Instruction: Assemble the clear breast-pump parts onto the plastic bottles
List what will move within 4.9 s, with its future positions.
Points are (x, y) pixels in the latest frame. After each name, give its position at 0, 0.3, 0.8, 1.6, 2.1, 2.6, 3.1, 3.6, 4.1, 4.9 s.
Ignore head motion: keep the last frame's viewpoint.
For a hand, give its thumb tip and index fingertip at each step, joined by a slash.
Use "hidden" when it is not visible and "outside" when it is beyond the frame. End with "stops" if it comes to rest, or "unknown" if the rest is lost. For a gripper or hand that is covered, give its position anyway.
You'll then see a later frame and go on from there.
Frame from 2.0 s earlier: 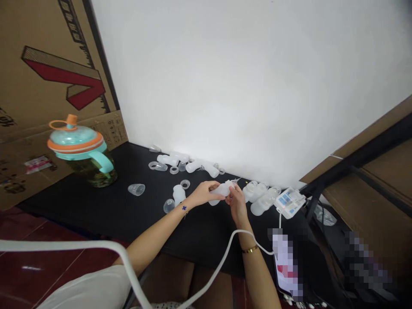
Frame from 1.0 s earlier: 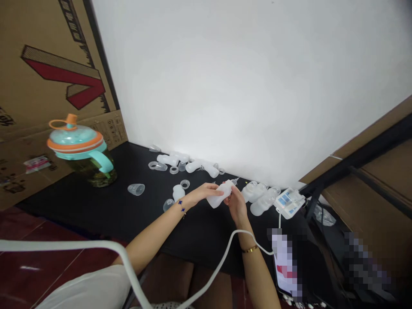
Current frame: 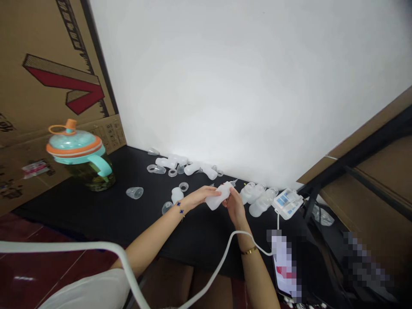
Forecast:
frosted plastic bottle with nipple top: (218, 195) (218, 195) (219, 193) (220, 191) (219, 196) (219, 197) (220, 195) (221, 193) (222, 193) (219, 184)
left hand: (223, 193)/(225, 196) (223, 194)/(224, 196) (224, 198)/(224, 193) (221, 199)/(220, 187) (224, 194)/(224, 198) (225, 197)/(225, 195) (224, 200)/(224, 196) (224, 201)/(223, 190) (223, 200)/(222, 192) (221, 191)/(218, 182)

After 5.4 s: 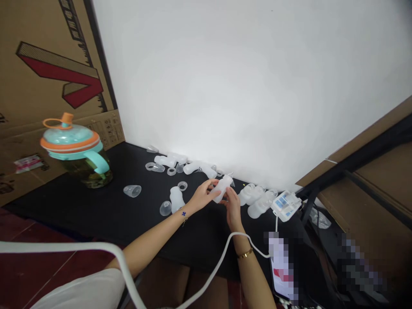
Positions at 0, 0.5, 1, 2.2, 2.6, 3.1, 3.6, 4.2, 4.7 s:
clear dome cap: (158, 167) (158, 167) (158, 167) (158, 167) (158, 167) hidden hidden hidden (188, 166)
clear plastic screw ring: (150, 166) (150, 166) (150, 166) (150, 166) (150, 166) (148, 168) (146, 171) (139, 177) (139, 177)
left hand: (221, 191)/(220, 183) (220, 192)/(220, 183) (219, 192)/(218, 182) (217, 193)/(218, 182) (218, 189)/(218, 178) (160, 168)/(165, 161) (160, 171)/(165, 167) (161, 172)/(163, 168) (191, 162)/(193, 163)
right hand: (227, 188)/(223, 185) (228, 188)/(225, 182) (223, 190)/(227, 181) (218, 192)/(219, 185) (222, 190)/(222, 184) (222, 190)/(223, 184) (221, 189)/(222, 187) (221, 189)/(221, 185) (225, 189)/(221, 185)

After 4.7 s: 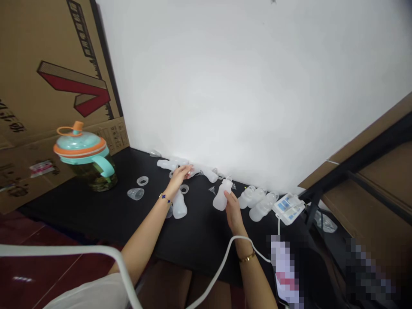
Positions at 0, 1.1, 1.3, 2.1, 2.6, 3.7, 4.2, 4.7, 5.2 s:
frosted plastic bottle with nipple top: (222, 195) (218, 197) (215, 198) (213, 199) (213, 199) (214, 199) (214, 199) (215, 199) (217, 198)
clear dome cap: (189, 169) (206, 177) (203, 176) (208, 178) (210, 182) (211, 183) (211, 184) (212, 182) (213, 181)
left hand: (191, 166)/(194, 166) (204, 173)/(206, 175) (202, 171)/(203, 174) (205, 174)/(210, 175) (209, 177)/(213, 178) (211, 179)/(214, 180) (212, 179)/(213, 181) (213, 182)/(213, 172) (210, 191)/(215, 171)
right hand: (225, 191)/(221, 188) (216, 197)/(218, 186) (211, 200)/(216, 189) (211, 199)/(211, 192) (211, 199)/(211, 192) (211, 198)/(212, 191) (211, 198)/(211, 191) (213, 196)/(212, 190) (217, 193)/(214, 192)

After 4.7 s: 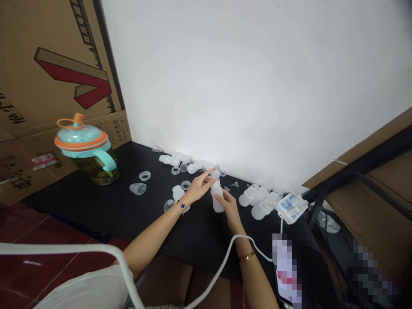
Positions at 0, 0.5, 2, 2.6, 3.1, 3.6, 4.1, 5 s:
left hand: (216, 179)/(216, 169) (212, 188)/(218, 168) (213, 187)/(218, 170) (217, 186)/(217, 170) (216, 188)/(218, 169) (211, 188)/(220, 172) (211, 188)/(219, 176) (217, 187)/(217, 173)

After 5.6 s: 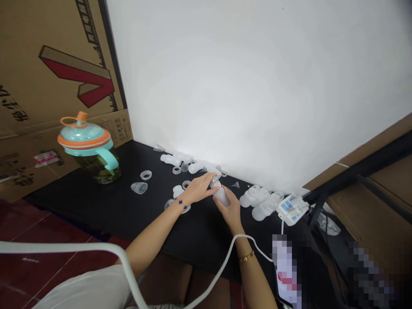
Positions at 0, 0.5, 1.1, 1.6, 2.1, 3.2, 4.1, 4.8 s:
frosted plastic bottle with nipple top: (220, 195) (221, 197) (221, 197) (221, 195) (220, 195) (222, 194) (226, 202) (223, 193)
right hand: (215, 197)/(220, 186) (222, 192)/(219, 188) (221, 193)/(219, 187) (217, 195)/(220, 185) (216, 198)/(219, 185) (216, 198)/(221, 184) (231, 191)/(217, 200) (216, 196)/(223, 184)

